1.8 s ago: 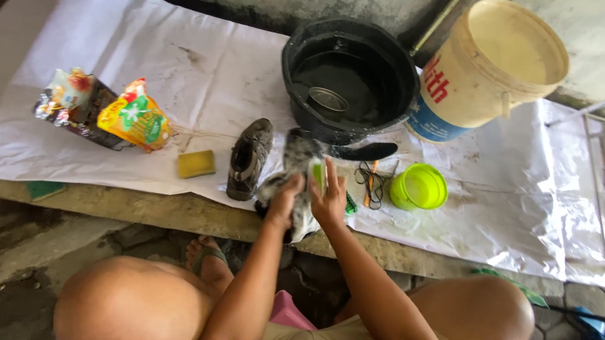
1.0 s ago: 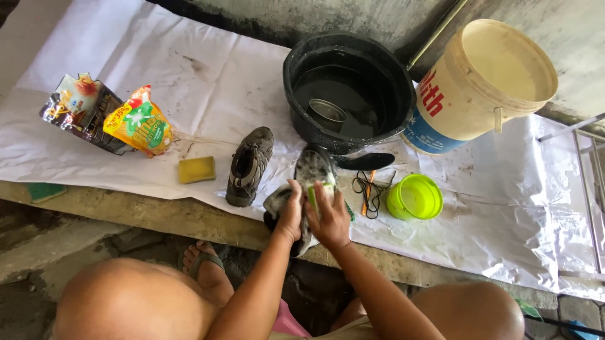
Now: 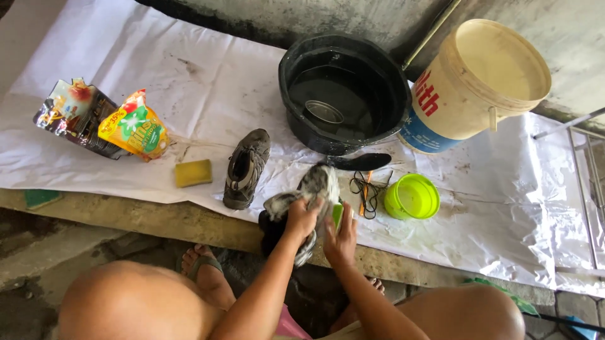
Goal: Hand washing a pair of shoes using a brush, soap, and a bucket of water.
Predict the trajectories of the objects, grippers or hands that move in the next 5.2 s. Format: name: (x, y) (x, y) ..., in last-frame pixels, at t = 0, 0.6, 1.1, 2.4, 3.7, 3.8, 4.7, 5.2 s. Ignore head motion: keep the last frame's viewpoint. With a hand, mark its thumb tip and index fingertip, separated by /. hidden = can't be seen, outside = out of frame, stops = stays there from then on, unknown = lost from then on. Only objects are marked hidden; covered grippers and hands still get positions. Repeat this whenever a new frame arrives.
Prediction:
soapy dark hiking shoe: (306, 200) (312, 183) (304, 187) (310, 190) (298, 175) (298, 174) (308, 174) (301, 175)
lime green scrub brush with white bristles: (336, 215) (358, 170) (322, 180) (341, 161) (310, 168) (312, 168) (320, 174) (306, 175)
left hand: (324, 197)/(322, 203) (328, 184)/(320, 182) (324, 148)/(320, 135) (318, 158)/(321, 142) (286, 146)/(287, 138) (284, 145)/(284, 138) (315, 155)/(299, 165) (298, 156)/(287, 165)
right hand: (326, 219)/(344, 202) (358, 167)/(378, 148) (308, 191)/(329, 164) (336, 170)/(355, 150) (308, 169)/(324, 152) (306, 174)/(319, 154) (321, 169)/(336, 156) (300, 182)/(316, 165)

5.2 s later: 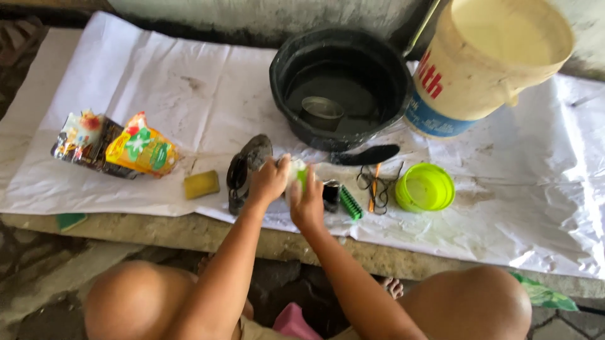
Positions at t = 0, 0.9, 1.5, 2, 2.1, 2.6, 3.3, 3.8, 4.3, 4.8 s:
soapy dark hiking shoe: (295, 178) (309, 175) (311, 171) (300, 171) (300, 171) (294, 162) (295, 161) (294, 161) (294, 162) (293, 157)
lime green scrub brush with white bristles: (300, 177) (316, 180) (325, 188) (330, 178) (320, 169) (306, 177) (327, 179) (328, 181) (317, 167) (306, 179)
left hand: (288, 158)/(282, 168) (308, 146)/(298, 153) (315, 141)/(297, 153) (285, 151)/(275, 155) (288, 153)/(277, 156) (279, 141)/(258, 155) (273, 143)/(258, 158) (274, 144)/(257, 155) (284, 147)/(261, 152) (274, 140)/(258, 158)
right hand: (293, 185)/(309, 165) (305, 191)/(314, 173) (318, 192)/(330, 173) (321, 181)/(333, 163) (315, 173)/(325, 155) (302, 177)/(315, 158) (315, 180)/(329, 169) (323, 188)/(323, 180) (306, 165)/(318, 151) (301, 178)/(315, 167)

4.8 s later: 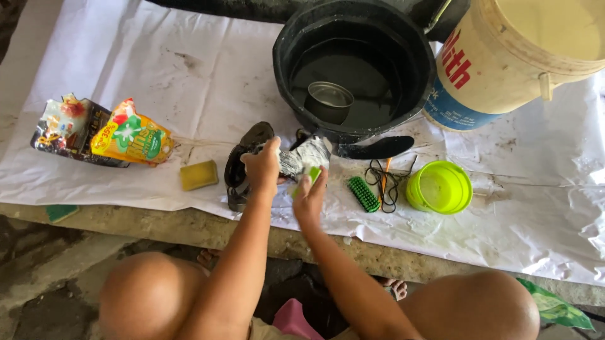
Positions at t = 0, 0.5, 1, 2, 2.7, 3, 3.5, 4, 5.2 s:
soapy dark hiking shoe: (297, 157) (294, 157) (291, 166) (291, 212) (287, 208) (287, 201) (331, 224) (333, 203) (334, 201)
lime green scrub brush with white bristles: (310, 178) (306, 176) (316, 172) (326, 190) (331, 201) (318, 187) (343, 167) (372, 146) (377, 147)
left hand: (276, 138)/(258, 155) (266, 138)/(250, 156) (289, 150)/(268, 150) (272, 228)/(262, 215) (318, 194)/(315, 189) (305, 174)/(311, 186) (322, 169)/(327, 163) (342, 162)/(349, 163) (330, 164)/(339, 170)
right hand: (305, 178)/(321, 165) (296, 184)/(312, 164) (308, 180)/(317, 159) (320, 188)/(337, 173) (331, 198)/(346, 191) (309, 189)/(327, 171) (330, 183)/(343, 146) (362, 155)/(377, 123) (376, 162)/(387, 132)

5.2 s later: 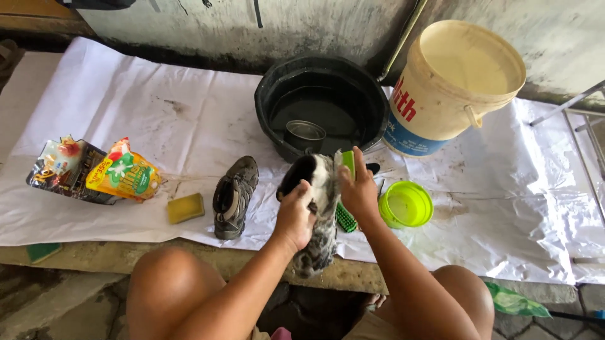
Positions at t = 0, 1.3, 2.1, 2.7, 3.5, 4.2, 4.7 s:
soapy dark hiking shoe: (314, 213) (317, 212) (315, 187) (307, 182) (301, 199) (308, 191) (289, 181)
lime green scrub brush with white bristles: (346, 166) (310, 193) (311, 201) (314, 197) (307, 188) (344, 165) (324, 185)
left hand: (308, 181)/(316, 187) (285, 174)/(312, 180) (303, 181)/(306, 184) (293, 171)/(311, 186) (279, 173)/(307, 176) (283, 173)/(308, 171) (308, 165)/(324, 182)
right hand: (346, 179)/(352, 154) (300, 195)/(308, 167) (300, 211)/(315, 183) (306, 212)/(312, 183) (300, 196)/(308, 182) (337, 169)/(352, 142) (314, 197)/(318, 173)

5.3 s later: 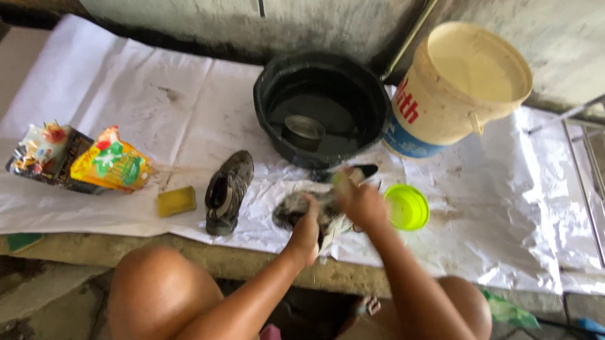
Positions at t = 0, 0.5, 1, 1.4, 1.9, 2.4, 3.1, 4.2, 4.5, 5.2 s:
soapy dark hiking shoe: (312, 210) (313, 205) (309, 196) (309, 191) (303, 183) (304, 203) (313, 192) (281, 195) (285, 196) (276, 200)
lime green scrub brush with white bristles: (342, 183) (354, 168) (333, 194) (342, 196) (316, 208) (316, 189) (323, 206) (304, 213) (304, 207) (309, 213)
left hand: (310, 182)/(325, 207) (300, 172)/(333, 182) (293, 172)/(320, 174) (287, 170)/(316, 170) (279, 165)/(308, 164) (285, 173)/(322, 176) (281, 172)/(318, 173) (293, 175)/(292, 198) (284, 189)/(289, 206) (281, 187)/(277, 201)
right hand: (344, 201)/(349, 186) (351, 172)/(363, 149) (334, 197)/(352, 169) (336, 211)/(331, 193) (307, 218)/(322, 189) (311, 203)/(319, 178) (320, 221)/(341, 192) (300, 212)/(314, 195) (300, 209)/(312, 189) (299, 214)/(316, 201)

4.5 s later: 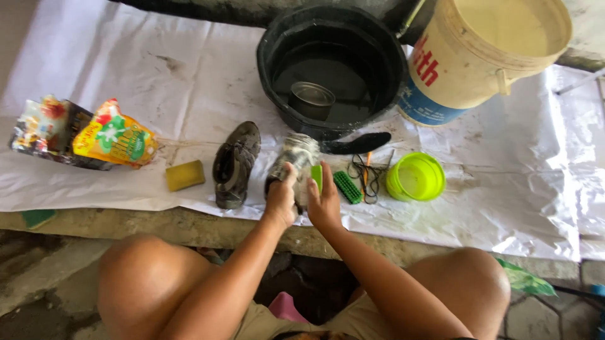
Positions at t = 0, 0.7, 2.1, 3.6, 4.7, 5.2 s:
soapy dark hiking shoe: (294, 167) (285, 171) (297, 176) (298, 182) (332, 181) (316, 172)
lime green scrub brush with white bristles: (315, 178) (320, 184) (329, 170) (320, 155) (361, 146) (343, 169)
left hand: (293, 160)/(299, 177) (290, 158)/(286, 173) (302, 179)/(297, 181) (324, 179)/(318, 183) (347, 200)/(333, 197) (333, 213)/(330, 180)
right hand: (310, 180)/(322, 159) (309, 185)/(326, 172) (323, 176)/(337, 152) (311, 171)/(306, 147) (351, 157)/(355, 130) (345, 186)/(348, 170)

